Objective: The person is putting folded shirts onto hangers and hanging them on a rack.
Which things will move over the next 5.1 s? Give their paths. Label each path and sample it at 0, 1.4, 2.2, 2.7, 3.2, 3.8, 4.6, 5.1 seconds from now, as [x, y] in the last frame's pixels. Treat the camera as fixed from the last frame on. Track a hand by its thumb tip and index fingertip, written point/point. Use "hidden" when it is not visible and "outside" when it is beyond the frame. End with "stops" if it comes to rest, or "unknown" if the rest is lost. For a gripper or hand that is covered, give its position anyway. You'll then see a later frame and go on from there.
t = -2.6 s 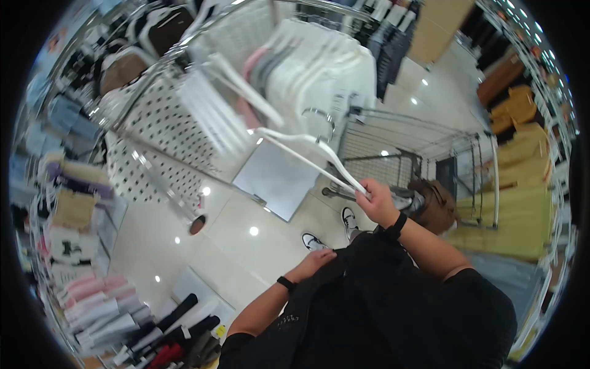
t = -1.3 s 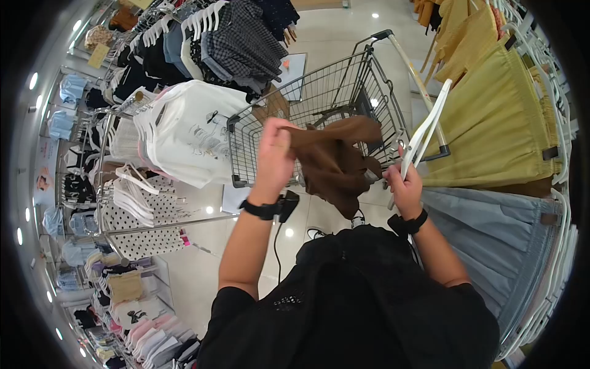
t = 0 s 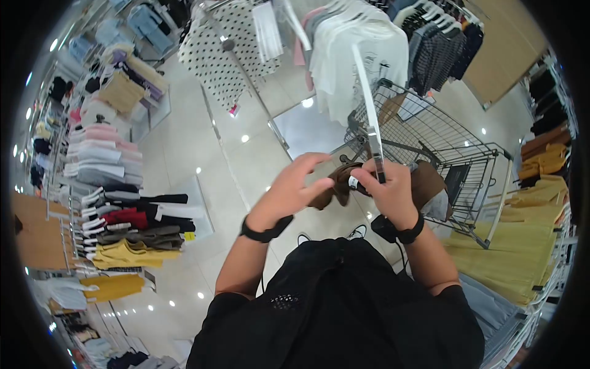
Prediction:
white plastic hanger: [371, 115] [428, 111] [363, 177] [281, 179] [245, 162] [246, 77] [239, 59] [241, 56]
brown T-shirt: [338, 184] [338, 199] [348, 196] [295, 199] [257, 201] [272, 132] [243, 100] [257, 103]
bunch of white hangers: [267, 30] [267, 30] [267, 30] [267, 30] [267, 30] [267, 30] [267, 30] [276, 15]
left hand: [330, 180]/[327, 157] [348, 155]/[354, 156] [349, 187]/[352, 180] [267, 190]/[263, 180] [214, 184]/[214, 181] [221, 92]/[219, 90] [210, 78]/[211, 78] [216, 123]/[217, 122]
right hand: [357, 172]/[359, 171] [478, 140]/[451, 131] [370, 174]/[368, 173] [293, 170]/[291, 168] [294, 161]/[298, 153] [290, 78]/[292, 71] [268, 47]/[267, 43] [271, 35]/[271, 28]

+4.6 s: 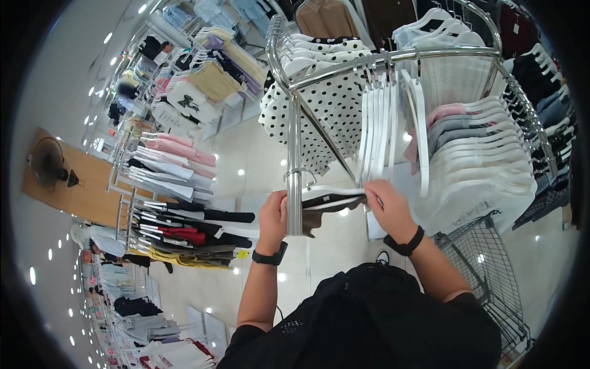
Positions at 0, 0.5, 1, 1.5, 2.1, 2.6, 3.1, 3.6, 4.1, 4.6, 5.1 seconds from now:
brown T-shirt: [324, 207] [341, 205] stops
white plastic hanger: hidden hidden hidden [423, 125] [452, 297] [431, 354] outside [471, 366] outside outside outside
brown T-shirt: [448, 343] [448, 343] [448, 343] [448, 343] [448, 343] [448, 343] [449, 345] [452, 349] outside outside outside
bunch of white hangers: [379, 125] [398, 108] [408, 105] [410, 124] stops
left hand: [285, 196]/[286, 194] [284, 238]/[285, 236] [308, 297]/[307, 297] [311, 289]/[311, 288] [314, 293]/[317, 293] [348, 307]/[346, 307] [448, 362]/[451, 357] [465, 357]/[464, 354] unknown
right hand: [367, 194]/[368, 185] [382, 152]/[385, 140] [410, 134]/[417, 126] [423, 143]/[431, 141] [442, 317]/[438, 317] [411, 365]/[409, 363] outside outside outside outside outside

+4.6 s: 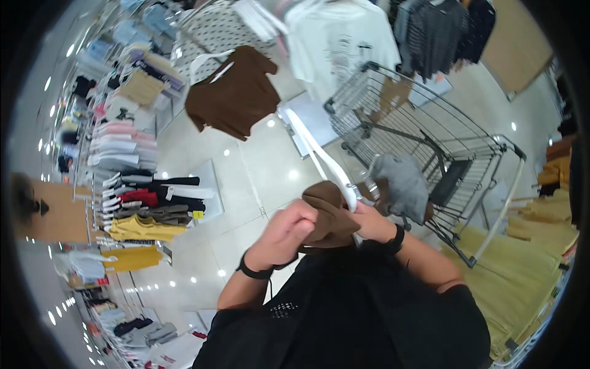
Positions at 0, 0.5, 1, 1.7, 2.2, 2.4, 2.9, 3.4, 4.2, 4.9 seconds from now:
white plastic hanger: [330, 166] [244, 203] [227, 226] [215, 237] [294, 201] [306, 185] [237, 225] [217, 201] [236, 228] [219, 252]
brown T-shirt: [328, 215] [261, 241] [249, 252] [273, 262] [282, 239] [286, 232] [262, 251] [229, 239] [224, 253] [215, 265]
left hand: [311, 224]/[311, 222] [247, 260]/[245, 260] [232, 272]/[233, 270] [269, 255]/[273, 243] [256, 247]/[258, 245] [259, 250]/[262, 246] [243, 250]/[247, 244] [203, 248]/[197, 247] [193, 250]/[195, 250] [191, 259]/[189, 256]
right hand: [335, 211]/[336, 210] [251, 239]/[244, 235] [239, 255]/[235, 253] [226, 276]/[240, 280] [281, 229]/[294, 235] [301, 226]/[308, 228] [247, 248]/[238, 236] [229, 225]/[227, 219] [237, 239]/[235, 233] [209, 241]/[211, 248]

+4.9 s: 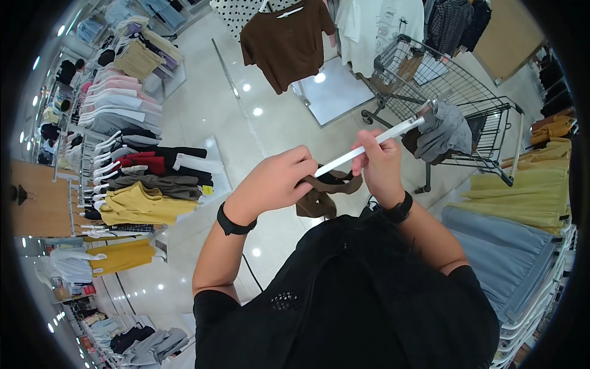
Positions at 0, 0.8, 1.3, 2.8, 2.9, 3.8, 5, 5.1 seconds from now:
white plastic hanger: [376, 143] [332, 145] [359, 144] [449, 64] [453, 67] [368, 71] [367, 81] [370, 88]
brown T-shirt: [323, 194] [321, 178] [329, 169] [464, 99] [468, 98] [370, 124] [330, 119] [330, 116]
left hand: [306, 178]/[310, 169] [263, 168]/[266, 159] [304, 161]/[303, 145] [431, 81]/[382, 61] [428, 90]/[375, 69] [369, 115]/[358, 110] [280, 101]/[274, 100] [278, 95]/[272, 94]
right hand: [362, 130]/[358, 144] [387, 173]/[394, 165] [389, 158]/[392, 151] [473, 94]/[481, 84] [481, 92]/[488, 84] [393, 90]/[382, 83] [403, 90]/[395, 95] [408, 97]/[401, 104]

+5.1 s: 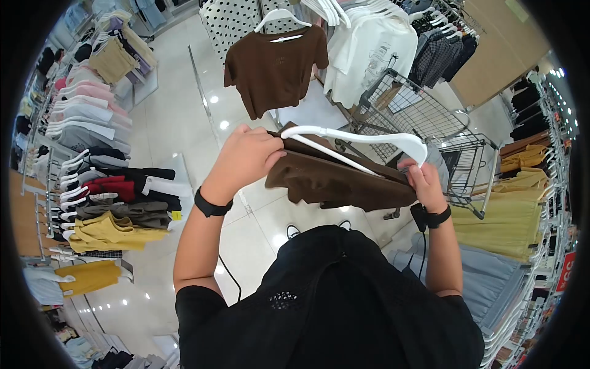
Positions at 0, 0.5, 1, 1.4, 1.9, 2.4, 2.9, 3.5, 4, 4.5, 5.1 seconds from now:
white plastic hanger: [373, 148] [400, 165] [440, 181] [433, 154] [402, 150] [340, 135] [317, 103] [298, 24] [285, 37] [288, 26] [288, 26]
brown T-shirt: [336, 180] [371, 187] [403, 200] [406, 185] [374, 181] [328, 171] [310, 134] [296, 70] [281, 71] stops
left hand: [282, 152]/[276, 149] [346, 165]/[349, 148] [439, 172]/[435, 161] [409, 174]/[403, 170] [374, 172]/[368, 163] [308, 154]/[302, 147] [282, 123]/[278, 116] [267, 41]/[263, 36] [256, 54]/[252, 46] [263, 150]/[260, 149] [257, 220]/[258, 221]
right hand: [411, 163]/[401, 166] [429, 174]/[424, 179] [441, 184]/[444, 180] [460, 165]/[460, 152] [433, 160]/[431, 147] [370, 136]/[366, 123] [348, 106]/[346, 102] [326, 25]/[324, 21] [308, 35]/[305, 32] [329, 12]/[333, 6] [338, 0]/outside

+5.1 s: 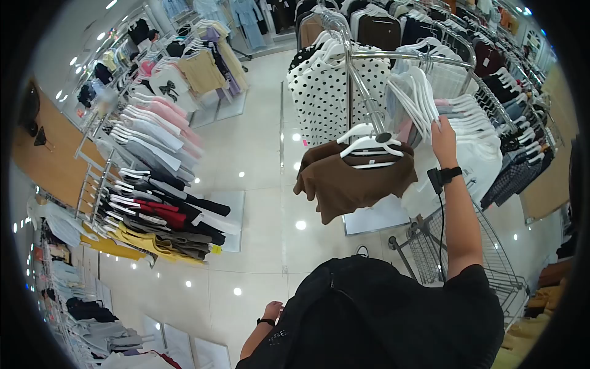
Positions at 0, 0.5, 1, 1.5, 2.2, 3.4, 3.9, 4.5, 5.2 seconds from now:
white plastic hanger: [427, 100] [483, 230] [483, 289] [495, 290] [497, 295] [455, 266] [512, 234] [517, 282] [470, 317]
gray T-shirt: [451, 303] [451, 303] [451, 303] [451, 306] [464, 303] [427, 290] [397, 289] [382, 294] [387, 322]
left hand: [281, 302]/[283, 301] [295, 295]/[299, 296] [349, 284]/[348, 284] [463, 300]/[463, 296] [492, 285]/[489, 287] [509, 300]/[503, 295] [352, 304]/[345, 304] [245, 275]/[260, 276] [305, 358]/[300, 332]
right hand: [435, 120]/[437, 118] [482, 270]/[483, 270] [475, 312]/[474, 314] [481, 310]/[478, 313] [482, 311]/[478, 314] [447, 296]/[454, 277] [495, 263]/[496, 256] [510, 284]/[515, 267] [477, 333]/[486, 324]

